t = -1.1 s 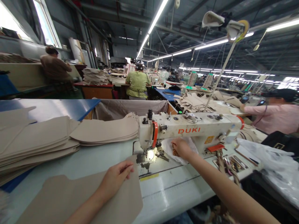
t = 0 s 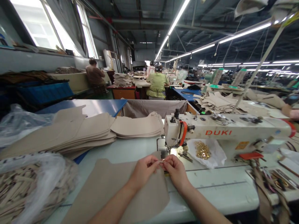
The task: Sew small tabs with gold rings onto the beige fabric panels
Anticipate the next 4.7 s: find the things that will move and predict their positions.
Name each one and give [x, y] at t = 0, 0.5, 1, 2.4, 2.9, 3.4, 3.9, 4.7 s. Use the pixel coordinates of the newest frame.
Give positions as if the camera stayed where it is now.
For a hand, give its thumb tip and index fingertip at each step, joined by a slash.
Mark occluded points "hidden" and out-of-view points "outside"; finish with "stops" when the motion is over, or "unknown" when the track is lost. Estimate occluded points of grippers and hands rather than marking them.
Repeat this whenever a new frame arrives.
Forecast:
small gold ring: [163, 161] [161, 162] [162, 161] [162, 165] [161, 167] [162, 164] [162, 164] [166, 167]
left hand: [160, 163]/[159, 165] [160, 162]/[158, 166] [160, 161]/[158, 164] [163, 166]/[161, 166] [158, 169]/[158, 169] [161, 166]/[157, 165] [162, 165]/[158, 164] [157, 161]/[158, 156]
right hand: [162, 161]/[164, 162] [162, 162]/[161, 163] [163, 162]/[162, 163] [162, 165]/[163, 166] [159, 174]/[163, 167] [163, 166]/[164, 168] [162, 166]/[163, 165] [168, 167]/[166, 169]

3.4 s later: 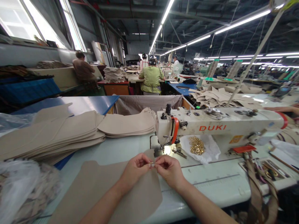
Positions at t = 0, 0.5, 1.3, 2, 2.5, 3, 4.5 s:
beige fabric panel: [110, 192] [110, 192] [110, 193] [114, 195] stops
small beige fabric tab: [152, 164] [153, 164] [155, 165] [157, 160] [157, 158] [158, 157] [159, 160]
left hand: [153, 166]/[149, 165] [154, 165]/[150, 164] [149, 160]/[150, 156] [154, 163]/[159, 159] [156, 160]/[158, 162] [156, 161]/[158, 166] [156, 160]/[159, 163]
right hand: [155, 166]/[156, 168] [154, 166]/[155, 165] [160, 166]/[159, 169] [159, 161]/[159, 163] [159, 161]/[160, 163] [160, 159]/[160, 164] [166, 171]/[163, 171]

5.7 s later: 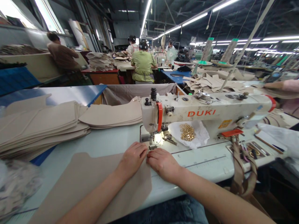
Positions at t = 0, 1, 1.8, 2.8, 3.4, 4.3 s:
beige fabric panel: [98, 185] [99, 186] [97, 186] [114, 164] [114, 164] [112, 166]
left hand: [148, 149]/[148, 153] [147, 148]/[148, 153] [146, 149]/[149, 151] [152, 139]/[154, 141] [152, 138]/[154, 141] [148, 143]/[154, 141]
right hand: [147, 163]/[148, 164] [148, 161]/[147, 158] [148, 159]/[149, 159] [154, 146]/[154, 146] [155, 146]/[154, 146] [154, 151]/[153, 150]

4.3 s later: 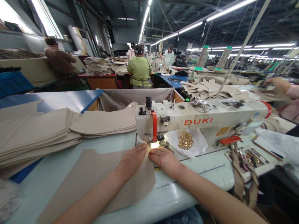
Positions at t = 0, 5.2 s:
left hand: [143, 154]/[151, 151] [16, 169]/[4, 152]
right hand: [150, 162]/[149, 161] [144, 179]/[140, 175]

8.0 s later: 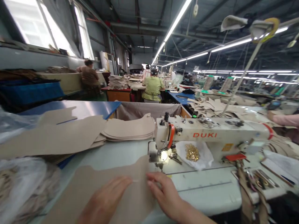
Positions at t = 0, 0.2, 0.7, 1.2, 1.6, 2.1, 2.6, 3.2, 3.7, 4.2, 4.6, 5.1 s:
beige fabric panel: [105, 196] [109, 179] stops
small beige fabric tab: [135, 180] [155, 175] [140, 158] [142, 158] [143, 155] [144, 160] [145, 162] [146, 160] [144, 164] [144, 164] [143, 168] [144, 169]
small gold ring: hidden hidden hidden hidden [187, 146] [167, 163] [156, 163] [149, 158] [147, 163] [146, 164] [144, 167] [145, 169]
left hand: [128, 192]/[140, 184] [149, 187]/[156, 183] [143, 159]/[142, 160] [143, 160]/[142, 161] [145, 158]/[144, 159] [145, 161]/[144, 163] [145, 162]/[145, 165] [146, 161]/[144, 166] [146, 164]/[143, 167] [144, 162]/[146, 164] [146, 168]/[140, 168] [142, 171]/[142, 170]
right hand: [149, 183]/[145, 177] [155, 176]/[153, 178] [185, 152]/[180, 152] [180, 143]/[181, 141] [187, 148]/[184, 148] [169, 165]/[170, 164] [160, 164]/[160, 164] [150, 158]/[150, 161] [148, 164]/[148, 164] [147, 163]/[149, 164] [144, 166]/[147, 167] [147, 171]/[147, 172]

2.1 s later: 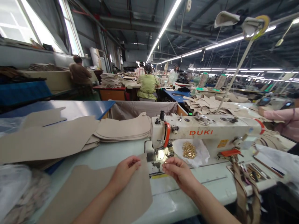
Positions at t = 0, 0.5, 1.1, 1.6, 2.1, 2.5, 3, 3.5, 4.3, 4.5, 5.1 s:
small beige fabric tab: [140, 161] [141, 163] [142, 162] [140, 165] [140, 166] [139, 169] [140, 171] [143, 168] stops
small gold ring: [164, 164] [153, 164] [145, 159] [143, 164] [142, 165] [140, 168] [141, 171] [144, 168] stops
left hand: [141, 162]/[140, 164] [141, 163]/[141, 166] [142, 162]/[140, 167] [142, 166]/[140, 169] [140, 163]/[142, 165] [142, 169]/[136, 170] [138, 173]/[138, 172] [142, 169]/[139, 169] [143, 168]/[143, 166] [143, 169]/[145, 169] [143, 169]/[145, 171]
right hand: [166, 165]/[167, 164] [156, 165]/[156, 164] [146, 159]/[146, 162] [144, 165]/[145, 165] [143, 164]/[145, 166] [140, 168]/[143, 168] [143, 173]/[144, 174] [147, 169]/[146, 172] stops

